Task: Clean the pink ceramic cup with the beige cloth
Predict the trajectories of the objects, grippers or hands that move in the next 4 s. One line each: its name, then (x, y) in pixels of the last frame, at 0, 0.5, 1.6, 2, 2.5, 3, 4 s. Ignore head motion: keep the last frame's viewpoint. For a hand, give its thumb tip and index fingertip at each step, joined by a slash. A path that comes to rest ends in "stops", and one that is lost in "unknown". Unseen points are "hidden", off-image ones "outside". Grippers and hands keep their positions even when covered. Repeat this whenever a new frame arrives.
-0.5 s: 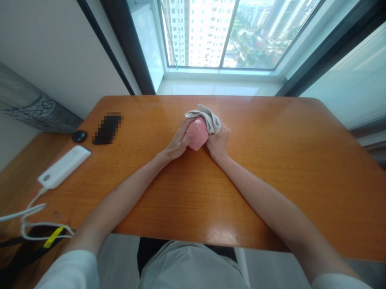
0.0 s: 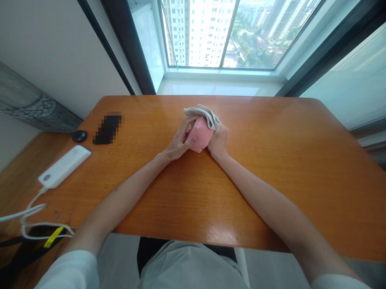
beige cloth: (206, 116) (207, 115) (207, 115) (206, 115) (201, 125) (204, 116) (190, 120)
pink ceramic cup: (200, 133) (199, 132) (199, 132) (196, 131) (193, 137) (197, 132) (175, 120)
left hand: (197, 139)/(198, 119) (199, 141)/(198, 118) (204, 145)/(200, 117) (202, 140)/(198, 120) (202, 141)/(198, 128) (202, 141)/(199, 118) (167, 115)/(168, 113)
right hand: (203, 122)/(202, 122) (206, 123)/(204, 124) (206, 122)/(205, 126) (205, 122)/(202, 121) (204, 126)/(202, 116) (202, 123)/(200, 121) (191, 130)/(188, 124)

